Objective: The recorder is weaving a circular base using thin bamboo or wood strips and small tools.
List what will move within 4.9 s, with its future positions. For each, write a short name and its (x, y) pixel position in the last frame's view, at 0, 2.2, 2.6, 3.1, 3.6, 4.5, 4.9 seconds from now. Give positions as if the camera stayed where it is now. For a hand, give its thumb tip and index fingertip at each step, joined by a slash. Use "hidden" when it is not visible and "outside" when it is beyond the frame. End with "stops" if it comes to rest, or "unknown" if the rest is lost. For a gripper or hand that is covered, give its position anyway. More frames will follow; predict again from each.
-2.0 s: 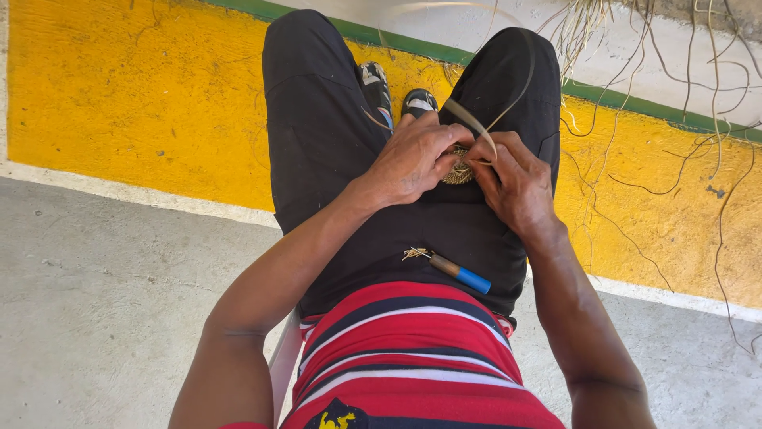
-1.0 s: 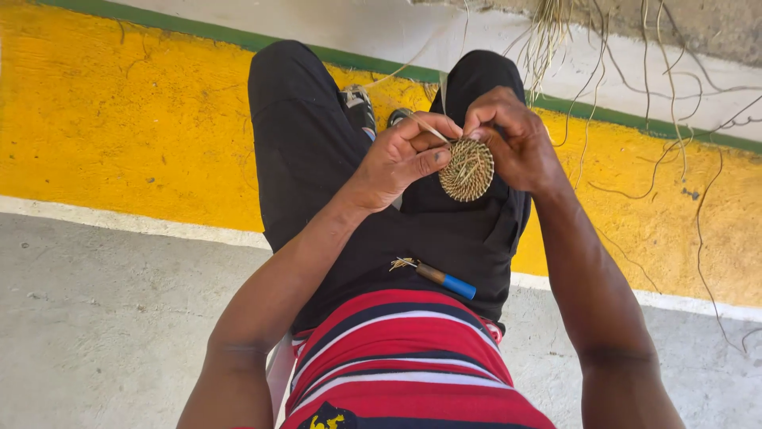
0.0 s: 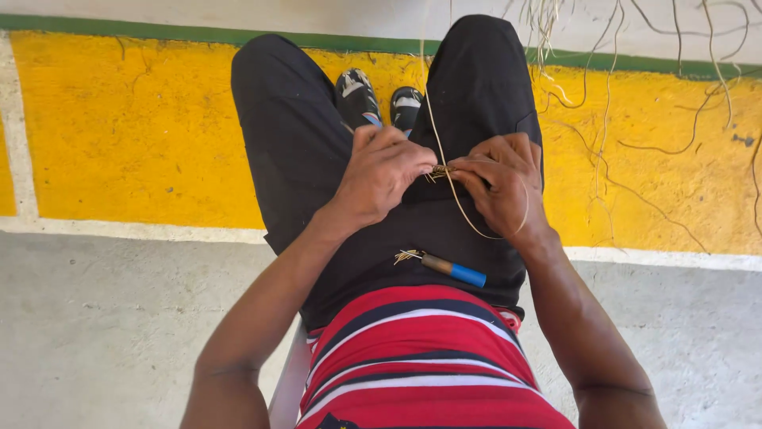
long thin weaving strip: (443, 161) (507, 109) (541, 264) (493, 176) (386, 68) (319, 72) (336, 102)
left hand: (429, 170)/(433, 158) (441, 167)/(447, 161) (441, 165)/(442, 164) (431, 141)/(431, 153) (437, 162)/(436, 144) (442, 164)/(440, 142) (433, 167)/(440, 141)
right hand: (452, 177)/(451, 167) outside (459, 181)/(452, 179) (673, 234)/(650, 225) (456, 153)/(459, 149) (453, 154)/(456, 151) (449, 164)/(447, 154)

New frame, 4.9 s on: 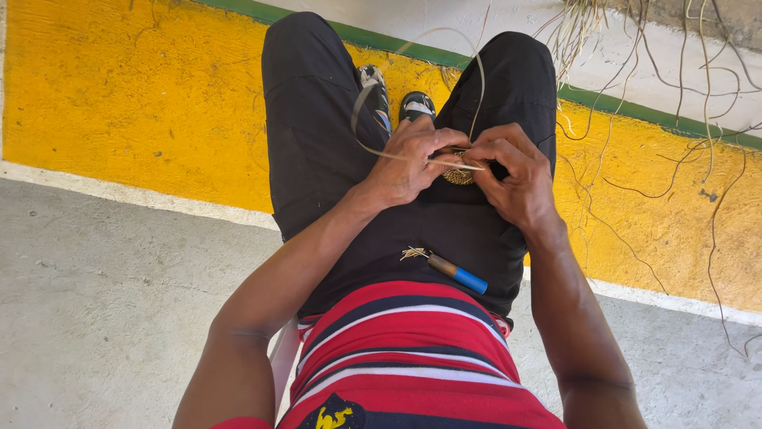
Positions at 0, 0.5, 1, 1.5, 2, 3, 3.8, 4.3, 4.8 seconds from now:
small round woven base: (460, 168) (485, 186) (405, 105) (457, 173) (461, 173) (468, 175) (470, 177) (470, 186) (463, 177)
long thin weaving strip: (369, 86) (352, 135) (480, 66) (473, 138) (471, 133) (472, 132) (481, 239) (529, 181) (592, 104)
left hand: (455, 164)/(465, 140) (466, 175)/(477, 148) (374, 96)/(380, 61) (445, 176)/(446, 157) (451, 169)/(450, 157) (464, 173)/(472, 163) (463, 180)/(477, 171) (461, 182)/(481, 177) (458, 165)/(469, 159)
right hand: (472, 163)/(473, 153) (467, 172)/(479, 154) (595, 66)/(591, 65) (475, 184)/(477, 172) (472, 183)/(475, 171) (508, 148)/(506, 145) (484, 143)/(473, 141) unknown

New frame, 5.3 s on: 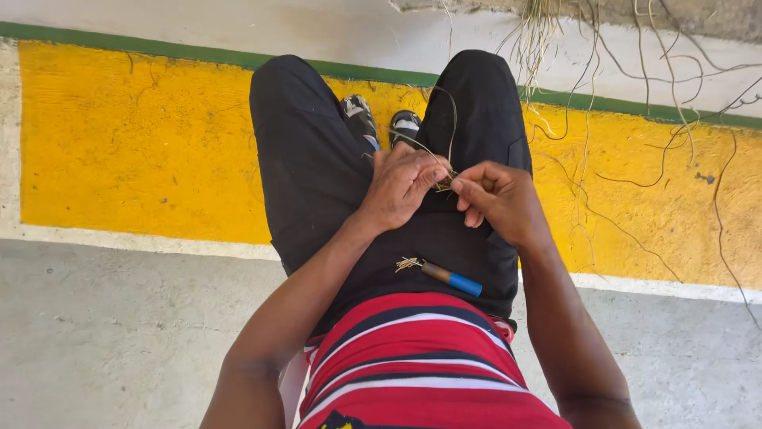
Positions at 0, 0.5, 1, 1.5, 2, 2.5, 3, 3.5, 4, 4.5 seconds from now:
small round woven base: (444, 180) (448, 177) (447, 178) (446, 178) (442, 182) (440, 184) (436, 162) (441, 164) (444, 167) (447, 162)
blue-handled tool: (451, 279) (451, 279) (451, 279) (451, 279) (451, 279) (451, 279) (455, 272) (471, 197) (469, 198) (470, 190)
long thin weaving strip: (443, 93) (438, 78) (364, 70) (332, 116) (338, 92) (367, 58) (357, 182) (322, 188) (307, 182) (308, 177)
left hand: (443, 168)/(445, 163) (445, 173)/(454, 157) (446, 174)/(457, 155) (444, 173)/(454, 153) (445, 175)/(457, 158) (445, 173)/(453, 160) (436, 161)/(436, 148) (444, 170)/(437, 158) (445, 171)/(439, 158) (451, 166)/(446, 143)
right hand: (462, 182)/(459, 181) (472, 177)/(475, 169) (465, 179)/(466, 171) (459, 179)/(461, 173) (456, 180)/(459, 175) (453, 177)/(456, 172) (450, 276)/(452, 252) (481, 200)/(476, 185) (460, 200)/(462, 176) (462, 192)/(462, 164)

